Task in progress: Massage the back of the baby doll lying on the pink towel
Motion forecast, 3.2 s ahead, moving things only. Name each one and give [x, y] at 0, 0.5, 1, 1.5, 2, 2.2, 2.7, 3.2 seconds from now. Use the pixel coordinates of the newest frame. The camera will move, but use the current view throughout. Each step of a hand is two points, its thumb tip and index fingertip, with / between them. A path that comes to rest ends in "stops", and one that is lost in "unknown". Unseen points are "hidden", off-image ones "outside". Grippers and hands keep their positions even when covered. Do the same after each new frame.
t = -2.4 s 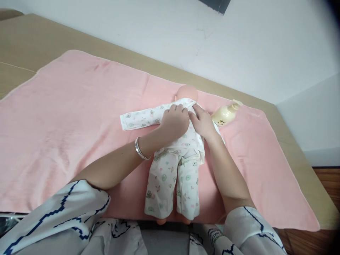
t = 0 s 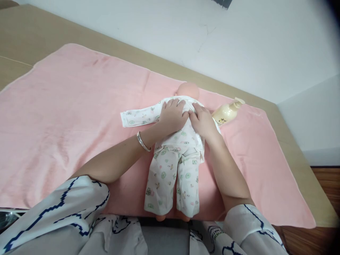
left hand: [185, 112]/[185, 102] [183, 106]/[186, 102] [184, 106]/[186, 102] [188, 104]/[189, 101] [212, 77]/[215, 86] [216, 76]/[217, 86] [202, 89]/[208, 96] [193, 88]/[214, 95]
right hand: [190, 111]/[189, 104] [192, 111]/[188, 102] [201, 106]/[195, 95] [234, 97]/[231, 82] [237, 105]/[229, 96] [234, 108]/[230, 96] [232, 107]/[231, 95] [214, 113]/[209, 93]

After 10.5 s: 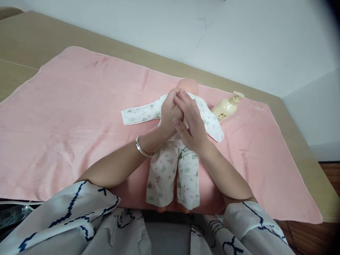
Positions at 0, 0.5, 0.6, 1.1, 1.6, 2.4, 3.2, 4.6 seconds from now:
right hand: [175, 119]/[171, 97] [181, 112]/[177, 102] [184, 110]/[185, 100] [184, 109]/[182, 99] [182, 113]/[180, 102] [190, 106]/[192, 99] [187, 114]/[183, 116] [186, 113]/[183, 110]

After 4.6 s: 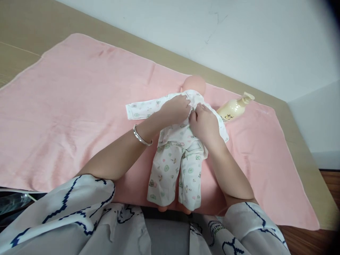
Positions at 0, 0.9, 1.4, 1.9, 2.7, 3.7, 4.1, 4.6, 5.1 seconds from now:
left hand: [185, 108]/[184, 114] [187, 104]/[190, 97] [187, 104]/[187, 105] [188, 109]/[189, 112] [189, 112]/[188, 116] [186, 115]/[186, 115] [185, 105]/[184, 96] stops
right hand: [192, 112]/[189, 109] [196, 106]/[196, 98] [194, 111]/[190, 108] [195, 108]/[191, 101] [196, 110]/[189, 105] [194, 109]/[193, 99] [192, 113]/[189, 112] [194, 107]/[193, 96] [194, 108]/[193, 96]

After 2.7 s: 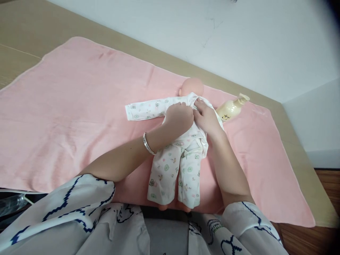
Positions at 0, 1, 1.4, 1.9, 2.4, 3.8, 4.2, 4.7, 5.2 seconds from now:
left hand: [187, 113]/[186, 117] [185, 116]/[185, 116] [184, 106]/[182, 97] [186, 107]/[182, 95] [186, 107]/[183, 96] [189, 113]/[192, 103] [186, 106]/[187, 96] [188, 113]/[188, 114] [188, 108]/[187, 101]
right hand: [195, 111]/[188, 106] [193, 109]/[192, 100] [190, 114]/[187, 113] [193, 108]/[191, 97] [192, 109]/[191, 98] [197, 105]/[192, 104] [191, 115]/[189, 109] [195, 107]/[191, 103] [196, 108]/[191, 102]

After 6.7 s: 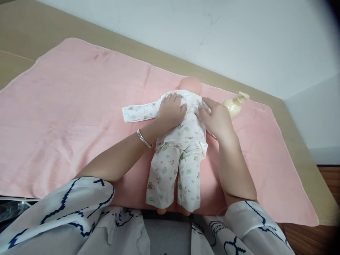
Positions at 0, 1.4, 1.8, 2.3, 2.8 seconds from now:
left hand: [183, 104]/[182, 98] [183, 104]/[182, 98] [183, 104]/[182, 98] [196, 104]/[198, 95] [211, 79]/[222, 83]
right hand: [200, 106]/[198, 99] [195, 105]/[192, 94] [189, 109]/[186, 101] [200, 105]/[191, 96] [257, 95]/[254, 79]

